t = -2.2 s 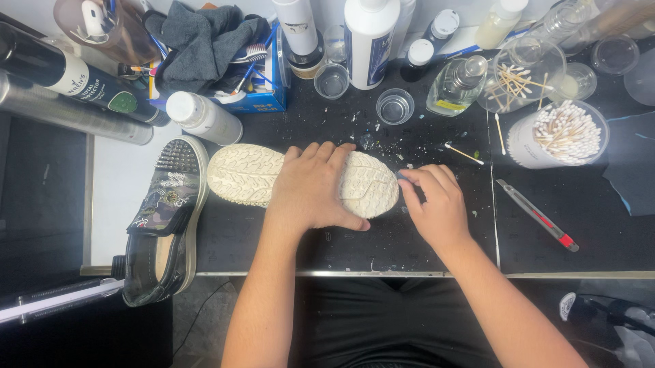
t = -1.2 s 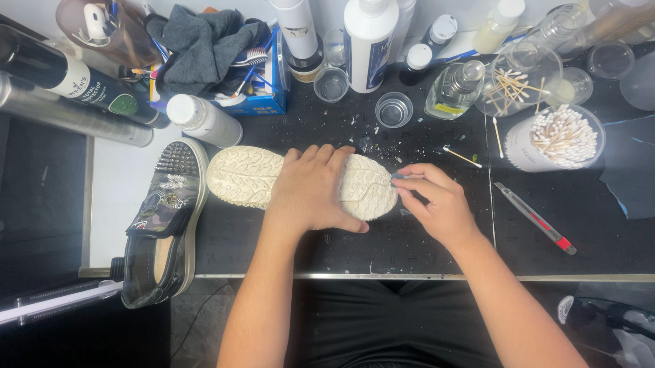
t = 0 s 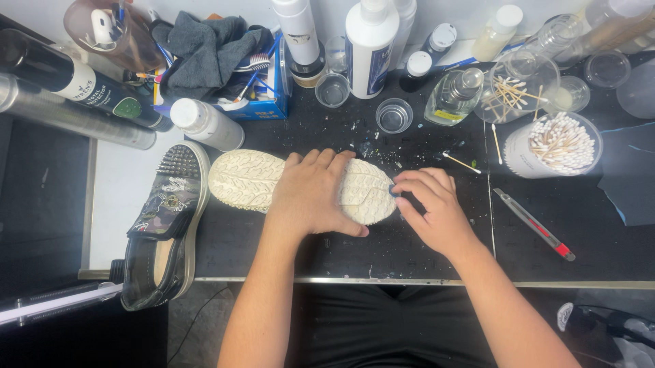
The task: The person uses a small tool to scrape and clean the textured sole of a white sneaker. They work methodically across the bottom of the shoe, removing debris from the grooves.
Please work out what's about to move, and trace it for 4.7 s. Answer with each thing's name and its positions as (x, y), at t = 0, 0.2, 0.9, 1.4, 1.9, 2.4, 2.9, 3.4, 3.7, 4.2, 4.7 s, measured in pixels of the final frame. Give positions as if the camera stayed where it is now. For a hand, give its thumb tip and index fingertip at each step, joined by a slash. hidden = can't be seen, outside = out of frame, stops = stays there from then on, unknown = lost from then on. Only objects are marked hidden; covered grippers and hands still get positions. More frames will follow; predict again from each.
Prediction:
left hand: (358, 241)/(345, 153) (358, 241)/(345, 153) (358, 239)/(346, 153) (360, 238)/(346, 152) (360, 237)/(346, 151) (362, 234)/(344, 147) (360, 233)/(341, 146) (363, 231)/(343, 145) (361, 232)/(344, 146) (361, 231)/(342, 144) (367, 231)/(348, 142)
right hand: (398, 203)/(398, 191) (399, 202)/(396, 189) (398, 199)/(401, 190) (396, 193)/(396, 185) (397, 194)/(396, 186) (401, 195)/(402, 186) (399, 185)/(399, 176) (396, 192)/(396, 185) (395, 196)/(392, 188) (398, 195)/(396, 188) (405, 195)/(403, 188)

